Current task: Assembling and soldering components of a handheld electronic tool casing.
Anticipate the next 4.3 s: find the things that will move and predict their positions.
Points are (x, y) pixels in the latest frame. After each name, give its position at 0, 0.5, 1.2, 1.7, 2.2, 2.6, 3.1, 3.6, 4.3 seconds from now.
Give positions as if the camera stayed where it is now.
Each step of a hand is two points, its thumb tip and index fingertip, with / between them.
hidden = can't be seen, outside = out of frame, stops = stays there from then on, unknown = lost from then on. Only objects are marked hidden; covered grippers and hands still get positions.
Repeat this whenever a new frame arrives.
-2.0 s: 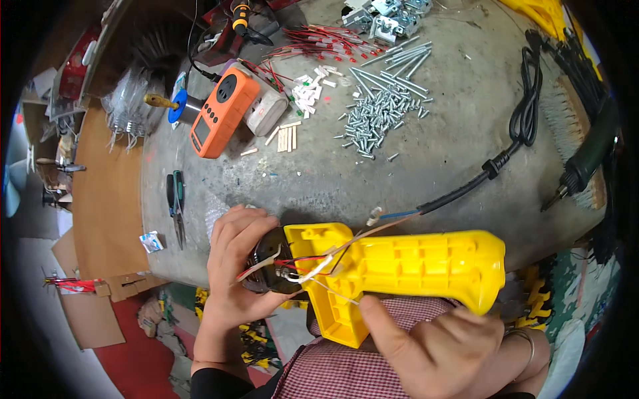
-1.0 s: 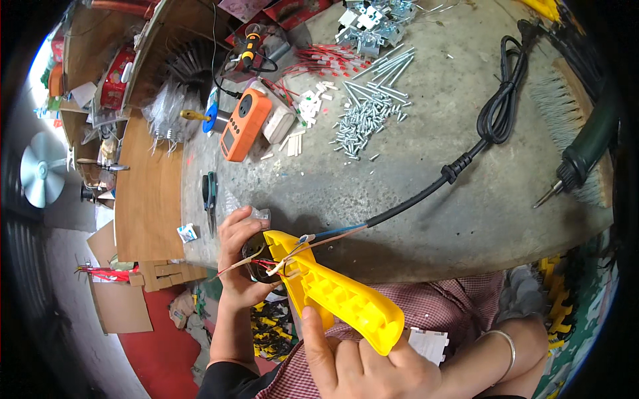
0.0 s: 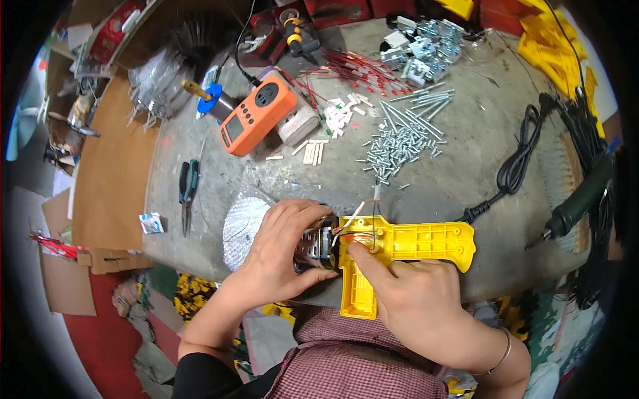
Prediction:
yellow tool casing with round bubble-wrapped metal head: (347, 244) (351, 239) (347, 229) (342, 233) (342, 234) (342, 233) (333, 233) (323, 236) (323, 236)
metal and white ceramic thermostat switch: hidden hidden (349, 346) (377, 341) (379, 307) (378, 286) (364, 275) stops
left hand: (332, 271)/(327, 216) (341, 271)/(339, 245) (340, 260)/(340, 231) (355, 318)/(372, 299) (363, 314)/(364, 296) (363, 314)/(360, 295) (352, 311)/(351, 295) (363, 313)/(354, 283) (351, 307)/(351, 291)
right hand: (382, 285)/(361, 244) (382, 291)/(368, 251) (357, 341)/(369, 264) (369, 362)/(386, 271) (386, 319)/(386, 297) (389, 301)/(383, 266) (379, 289)/(368, 260) (390, 247)/(377, 205) (402, 267)/(386, 261)

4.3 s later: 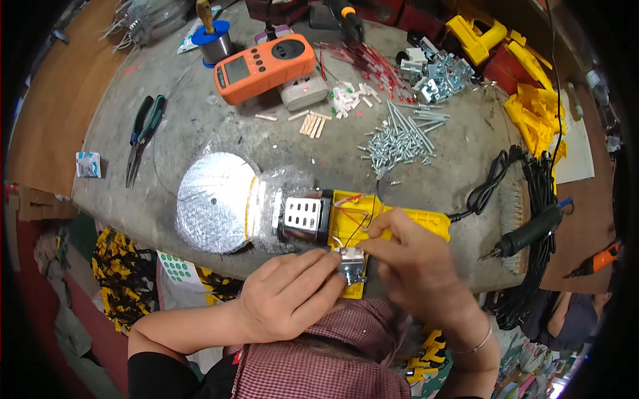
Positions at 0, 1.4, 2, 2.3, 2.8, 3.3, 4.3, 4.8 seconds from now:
black and orange soldering iron: (349, 19) (461, 209) (446, 212) (445, 213) (445, 213) (445, 213) (443, 213) (447, 217)
strand of solder wire: (173, 196) (192, 187) (199, 183) (207, 182) (211, 182) (188, 180) (160, 199) (160, 199)
left hand: (329, 295)/(336, 279) (297, 252)/(312, 237) (311, 243)/(324, 231) (315, 245)/(329, 232) (317, 247)/(333, 235) (277, 210)/(294, 191) (344, 235)/(350, 224) (346, 236)/(351, 222)
right hand: (381, 260)/(369, 252) (499, 186)/(482, 186) (475, 189)/(462, 187) (478, 190)/(464, 187) (478, 191)/(464, 188) (478, 190)/(464, 188) (477, 189)/(464, 186) (482, 196)/(467, 191)

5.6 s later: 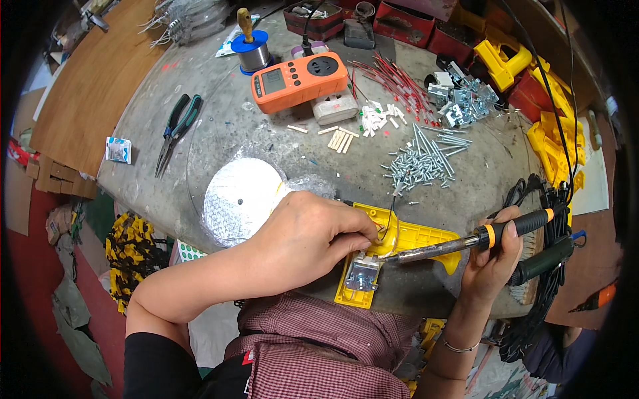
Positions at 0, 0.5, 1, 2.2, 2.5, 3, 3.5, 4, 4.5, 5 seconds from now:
strand of solder wire: (191, 190) (191, 190) (191, 190) (223, 191) (251, 180) (258, 174) (264, 174) (232, 182) (208, 188) (208, 188)
left hand: (362, 246)/(370, 233) (362, 246)/(368, 231) (364, 246)/(372, 233) (295, 272)/(301, 266) (333, 257)/(359, 248) (340, 263)/(364, 250) (346, 265)/(367, 252) (294, 173)/(298, 159) (411, 217)/(406, 214) (378, 254)/(384, 238)

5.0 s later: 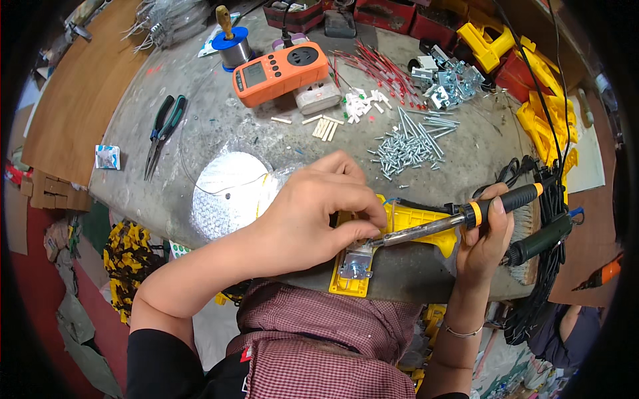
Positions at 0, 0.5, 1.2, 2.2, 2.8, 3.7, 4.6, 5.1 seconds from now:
black and orange soldering iron: (463, 217) (466, 220) (513, 201) (466, 220) (471, 220) (373, 2) (353, 16) (353, 16)
left hand: (371, 240)/(376, 223) (369, 236)/(374, 223) (366, 236)/(372, 224) (367, 234)/(383, 214) (366, 236)/(381, 217) (369, 238)/(382, 220) (361, 228)/(372, 206) (358, 227)/(370, 207)
right hand: (496, 198)/(484, 194) (500, 203)/(488, 198) (552, 174)/(535, 171) (501, 203)/(488, 199) (504, 202)/(491, 204) (364, 15)/outside outside outside

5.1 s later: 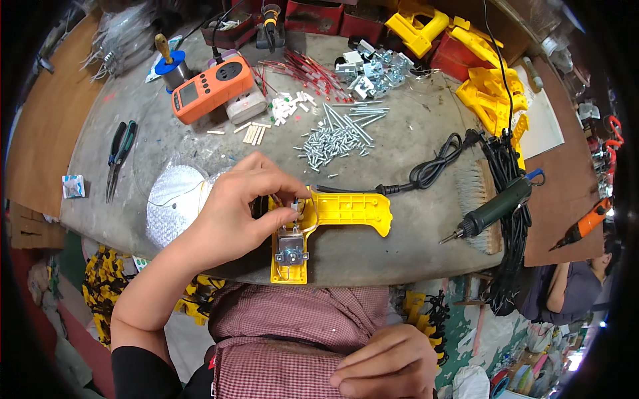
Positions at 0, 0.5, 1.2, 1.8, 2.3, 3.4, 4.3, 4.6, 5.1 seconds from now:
white ice cream bar on a stick: hidden hidden (359, 249) (356, 250) (345, 258) (344, 260) (331, 259) (325, 265) hidden
left hand: (291, 218)/(298, 197) (293, 220)/(304, 198) (293, 218)/(304, 205) (294, 227)/(302, 215) (288, 241)/(296, 233) (275, 226)/(279, 214) (270, 230)/(276, 223) (275, 236)/(281, 229) (255, 229)/(260, 215)
right hand: (362, 398)/outside (349, 379)/(358, 380) (348, 271)/(347, 263) (333, 280)/(332, 262) (329, 281)/(332, 252) (328, 284)/(331, 257) (318, 277)/(318, 265) (315, 275)/(318, 262) (341, 379)/(342, 382)

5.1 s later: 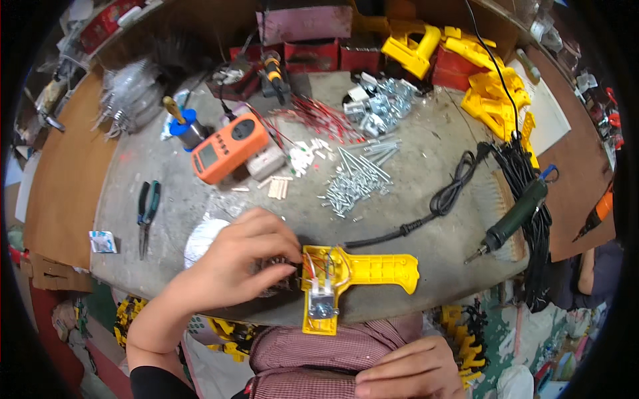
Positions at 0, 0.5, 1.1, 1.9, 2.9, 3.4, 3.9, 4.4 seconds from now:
yellow tool casing with round bubble-wrapped metal head: (301, 269) (305, 277) (303, 270) (312, 273) (324, 275) (307, 269) (303, 273) (302, 272)
metal and white ceramic thermostat switch: (321, 304) (321, 304) (330, 293) hidden hidden (329, 289) (326, 299) (327, 296)
black power cord with plug: (446, 196) (448, 188) (449, 188) (475, 143) (386, 166) (400, 204) (383, 228) (388, 227)
left hand: (290, 279)/(294, 266) (287, 304)/(294, 253) (335, 345)/(327, 298) (340, 320)/(338, 298) (352, 336)/(353, 322) (335, 328)/(336, 316) (327, 328)/(322, 325) (325, 330)/(331, 313)
right hand: (381, 398)/outside (409, 228)/(407, 220) (451, 221)/(442, 197) (453, 62)/(446, 52) (257, 122)/(250, 119) (244, 116)/(247, 111) (240, 114)/(245, 105) (246, 88)/(253, 80)

